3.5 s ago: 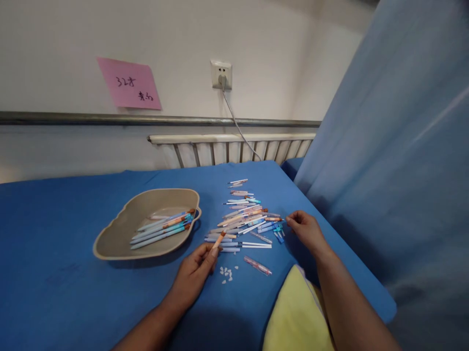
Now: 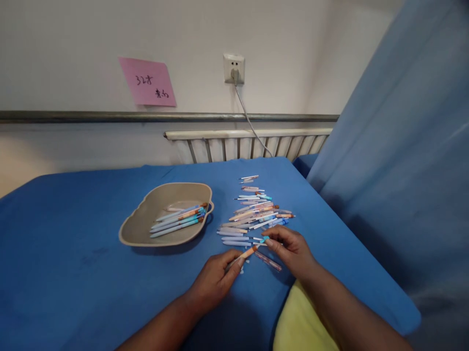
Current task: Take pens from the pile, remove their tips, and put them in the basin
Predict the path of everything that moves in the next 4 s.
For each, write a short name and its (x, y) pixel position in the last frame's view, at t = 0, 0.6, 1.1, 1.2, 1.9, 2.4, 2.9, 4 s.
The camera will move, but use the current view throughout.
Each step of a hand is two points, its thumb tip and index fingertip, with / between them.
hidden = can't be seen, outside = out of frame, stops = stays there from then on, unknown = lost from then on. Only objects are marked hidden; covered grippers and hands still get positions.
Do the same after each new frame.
orange pen with brown end: (245, 255) (246, 256) (247, 257) (247, 257) (248, 257) (245, 256) (188, 220) (184, 226)
small teal pen topper: (265, 239) (262, 245) (263, 247) (262, 247) (260, 246) (260, 246) (210, 208) (200, 219)
left hand: (245, 260)/(251, 261) (246, 262)/(251, 265) (246, 263)/(251, 265) (245, 263)/(250, 265) (246, 263)/(249, 271) (245, 262)/(250, 266) (189, 230)/(195, 227) (179, 227)/(177, 228)
right hand: (267, 242)/(262, 237) (262, 250)/(256, 244) (261, 254)/(258, 242) (262, 254)/(258, 239) (262, 248)/(262, 245) (268, 241)/(265, 235) (270, 239)/(265, 237) (272, 243)/(268, 241)

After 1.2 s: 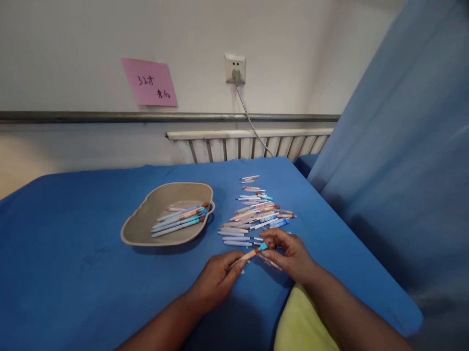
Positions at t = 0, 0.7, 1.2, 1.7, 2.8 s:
orange pen with brown end: (248, 256) (249, 256) (246, 256) (190, 220) (185, 225)
small teal pen topper: (263, 247) (261, 245) (261, 246) (211, 207) (201, 218)
left hand: (246, 263)/(251, 265) (247, 263)/(250, 271) (246, 262)/(251, 266) (191, 229)/(197, 227) (180, 226)/(179, 228)
right hand: (263, 254)/(259, 239) (263, 247)/(263, 245) (269, 241)/(266, 235) (271, 239)/(266, 237) (273, 243)/(270, 241)

